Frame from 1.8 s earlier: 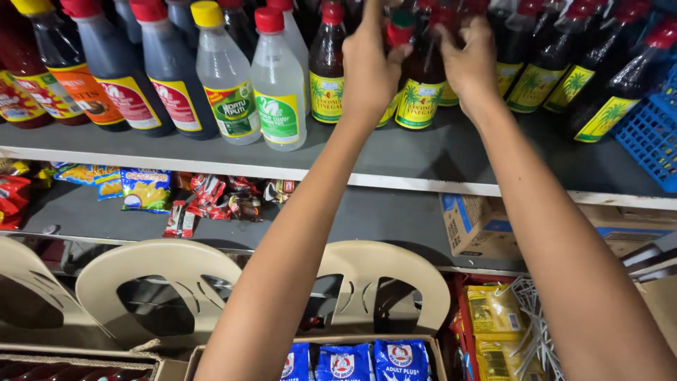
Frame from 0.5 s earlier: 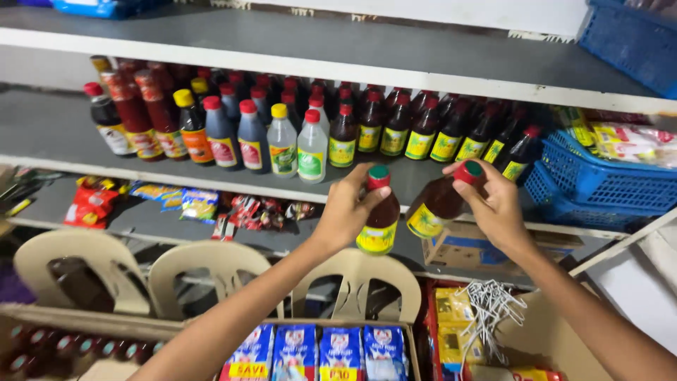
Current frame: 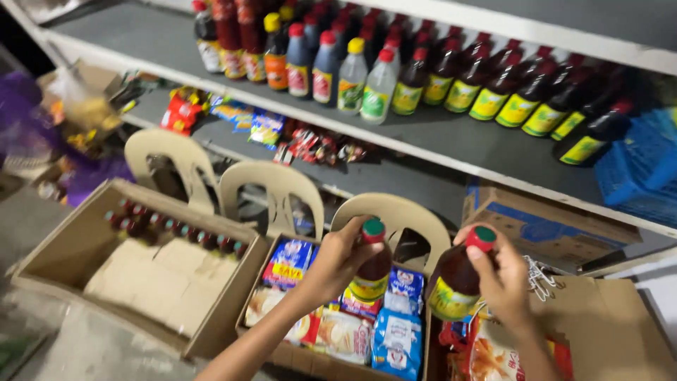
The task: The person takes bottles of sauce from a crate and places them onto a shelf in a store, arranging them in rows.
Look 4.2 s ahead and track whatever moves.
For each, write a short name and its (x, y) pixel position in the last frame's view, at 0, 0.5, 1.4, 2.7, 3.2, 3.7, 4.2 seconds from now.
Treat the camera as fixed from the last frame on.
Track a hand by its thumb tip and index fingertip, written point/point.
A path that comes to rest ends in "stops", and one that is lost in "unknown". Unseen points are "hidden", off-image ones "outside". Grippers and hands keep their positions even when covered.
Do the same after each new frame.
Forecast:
dark coconut vinegar bottle: (370, 267) (262, 309) (71, 351) (80, 247) (112, 240) (148, 228) (155, 226)
dark coconut vinegar bottle: (460, 277) (366, 312) (177, 302) (131, 252) (136, 244) (160, 239) (168, 232)
left hand: (381, 246)/(374, 220) (253, 290)/(246, 272) (42, 339)/(41, 325) (72, 246)/(75, 232) (103, 240)/(107, 228) (133, 234)/(146, 218) (139, 231)/(153, 218)
right hand: (472, 248)/(466, 234) (366, 280)/(363, 270) (158, 278)/(165, 268) (117, 247)/(123, 234) (123, 242)/(132, 229) (151, 237)/(158, 227) (159, 230)/(166, 220)

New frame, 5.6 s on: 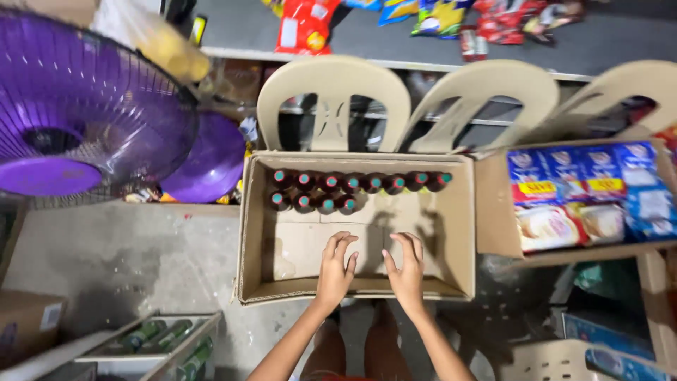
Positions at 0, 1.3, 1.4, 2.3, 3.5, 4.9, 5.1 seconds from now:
left hand: (355, 253)/(354, 237) outside outside outside outside outside outside
right hand: (386, 251)/(394, 235) outside outside outside outside outside outside

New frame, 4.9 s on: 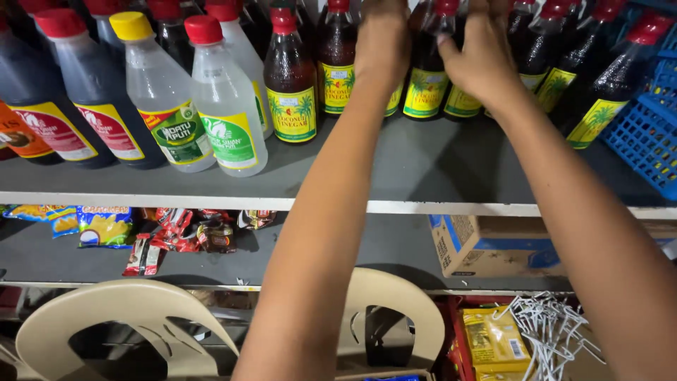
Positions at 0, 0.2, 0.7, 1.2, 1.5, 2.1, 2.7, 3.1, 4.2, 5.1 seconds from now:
dark coconut vinegar bottle: (392, 85) (391, 80) (398, 66) (382, 158) outside hidden hidden hidden outside outside
dark coconut vinegar bottle: (427, 72) (428, 73) (443, 67) (457, 170) hidden hidden hidden hidden outside outside
left hand: (394, 30)/(394, 6) (399, 25)/outside (412, 31)/outside (396, 122)/(388, 86) (380, 186)/(358, 155) unknown
right hand: (445, 38)/outside (446, 36)/outside (449, 23)/(457, 8) (432, 118)/(446, 88) (464, 182)/(493, 145) outside outside outside outside outside

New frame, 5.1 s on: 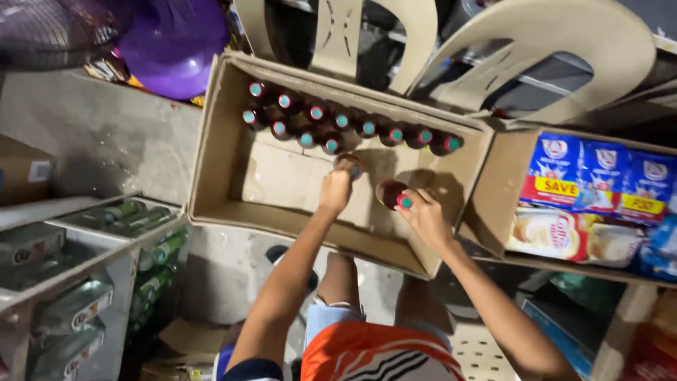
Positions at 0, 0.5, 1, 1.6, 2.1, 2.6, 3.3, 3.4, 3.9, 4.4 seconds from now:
dark coconut vinegar bottle: (348, 166) (352, 162) (352, 159) (350, 152) stops
dark coconut vinegar bottle: (394, 195) (380, 174) (380, 168) (378, 163) (373, 158) stops
left hand: (346, 179)/(356, 165) (351, 164)/(357, 157) (350, 161)/(356, 153) (354, 172)/(363, 151) (358, 189)/(363, 176) (407, 248)/(408, 238) (666, 367)/(649, 356) outside outside outside
right hand: (399, 205)/(406, 189) (381, 182)/(388, 172) (376, 172)/(386, 168) (373, 174)/(386, 157) (401, 193)/(413, 180) (455, 249)/(459, 247) outside outside outside outside

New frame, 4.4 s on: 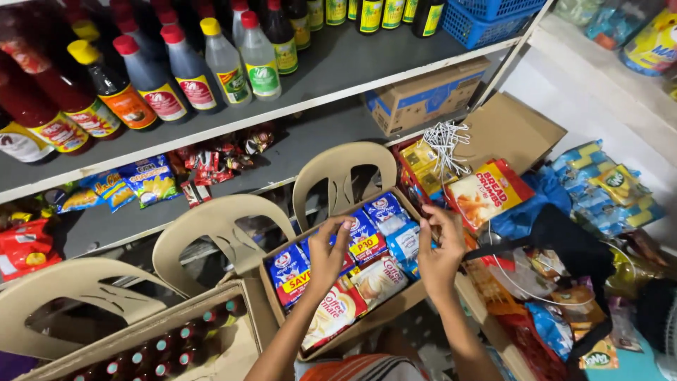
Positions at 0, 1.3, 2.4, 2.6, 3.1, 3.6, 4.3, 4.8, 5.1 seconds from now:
dark coconut vinegar bottle: (370, 13) (370, 13) (370, 13) (368, 25) (387, 13) (407, 11) (469, 60) (444, 167) (432, 193)
dark coconut vinegar bottle: (428, 15) (428, 15) (428, 15) (428, 15) (434, 11) (452, 16) (511, 75) (501, 147) (493, 146)
left hand: (348, 223)/(351, 221) (435, 52)/(433, 50) outside outside/(354, 0) outside (412, 14)/outside (462, 23)/(455, 27) (415, 125)/(419, 130) (393, 158)/(400, 159)
right hand: (425, 221)/(428, 208) (465, 23)/(463, 15) outside outside outside (454, 12)/outside (538, 14)/(516, 22) (490, 98)/(480, 111) (490, 103)/(476, 112)

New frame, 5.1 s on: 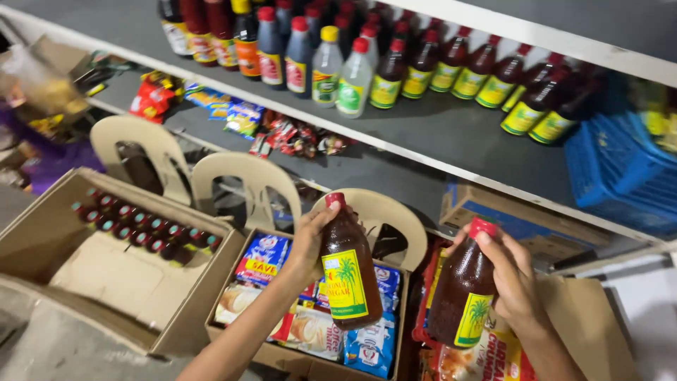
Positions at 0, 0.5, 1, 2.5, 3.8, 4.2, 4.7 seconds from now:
dark coconut vinegar bottle: (348, 267) (164, 261) outside (64, 253) (174, 239) (178, 240) (173, 232)
dark coconut vinegar bottle: (464, 288) (336, 243) (170, 274) (127, 252) (200, 253) (201, 251) (196, 244)
left hand: (337, 203)/(348, 211) (211, 246)/(206, 221) outside (79, 261)/(75, 246) (175, 247)/(183, 241) (177, 248)/(186, 242) (167, 251)/(176, 230)
right hand: (483, 237)/(463, 233) (347, 212)/(340, 201) (155, 255)/(162, 240) (124, 243)/(132, 232) (194, 261)/(203, 252) (197, 257)/(208, 249) (185, 258)/(202, 240)

